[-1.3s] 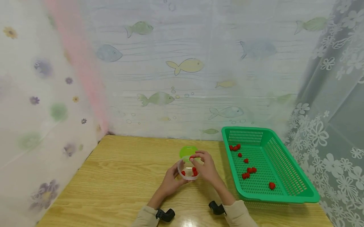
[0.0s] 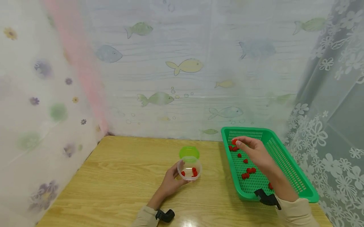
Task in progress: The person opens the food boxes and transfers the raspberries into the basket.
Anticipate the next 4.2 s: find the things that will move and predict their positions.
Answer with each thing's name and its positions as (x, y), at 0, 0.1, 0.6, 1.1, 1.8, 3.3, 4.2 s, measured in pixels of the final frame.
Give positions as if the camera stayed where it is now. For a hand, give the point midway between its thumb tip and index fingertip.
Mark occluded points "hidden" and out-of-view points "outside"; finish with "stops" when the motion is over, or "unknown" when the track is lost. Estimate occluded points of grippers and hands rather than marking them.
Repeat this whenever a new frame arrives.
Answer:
red raspberry: (234, 142) (240, 139) (248, 138) (251, 139) (245, 167) stops
right hand: (233, 142) (237, 140) (246, 138) (250, 139) (251, 136) (184, 170) (182, 172)

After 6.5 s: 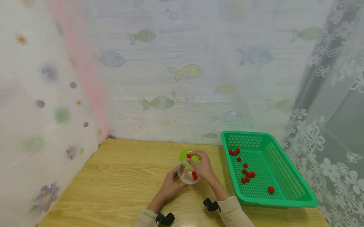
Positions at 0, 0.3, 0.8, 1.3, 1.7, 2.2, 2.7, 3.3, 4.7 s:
red raspberry: (189, 156) (192, 145) (210, 134) (232, 124) (245, 131) (247, 139) (240, 161) stops
right hand: (185, 158) (189, 147) (206, 135) (228, 126) (239, 133) (242, 141) (244, 144) (222, 150) (192, 178)

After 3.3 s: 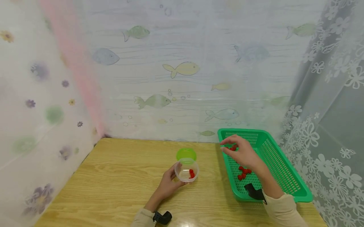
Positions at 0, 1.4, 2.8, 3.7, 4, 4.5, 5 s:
red raspberry: (191, 171) hidden hidden (185, 177) (183, 173) (186, 159) (190, 152)
right hand: (219, 148) (189, 176) (189, 178) (185, 179) (183, 175) (185, 161) (189, 153)

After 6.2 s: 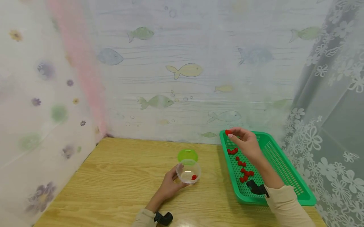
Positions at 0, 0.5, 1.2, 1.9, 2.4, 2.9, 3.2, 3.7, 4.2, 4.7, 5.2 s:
red raspberry: (228, 132) (239, 131) (232, 161) stops
red raspberry: (195, 177) (195, 177) (195, 177) (195, 177) hidden hidden hidden hidden hidden (189, 173) (199, 157)
right hand: (227, 134) (238, 133) (242, 137) (201, 165) (189, 174) (194, 178) (192, 178) (190, 180) (189, 181) (188, 175) (197, 159)

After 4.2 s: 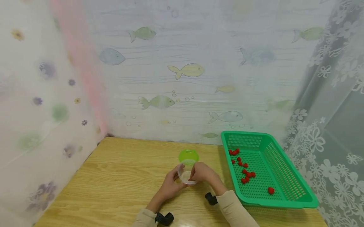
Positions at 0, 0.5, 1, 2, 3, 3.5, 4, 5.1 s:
red raspberry: hidden (190, 174) (200, 158) (250, 131) (256, 134) (252, 143) (234, 154) (234, 154)
right hand: (190, 181) (189, 176) (198, 159) (249, 134) (254, 136) (254, 138) (253, 138) (195, 175)

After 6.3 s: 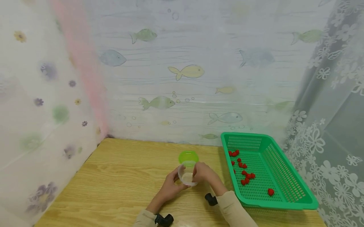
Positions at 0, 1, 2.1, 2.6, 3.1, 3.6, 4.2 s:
red raspberry: hidden (191, 180) (186, 172) (188, 167) (191, 163) (193, 160) (201, 153)
right hand: (193, 180) (190, 182) (184, 174) (185, 169) (188, 163) (190, 161) (198, 153)

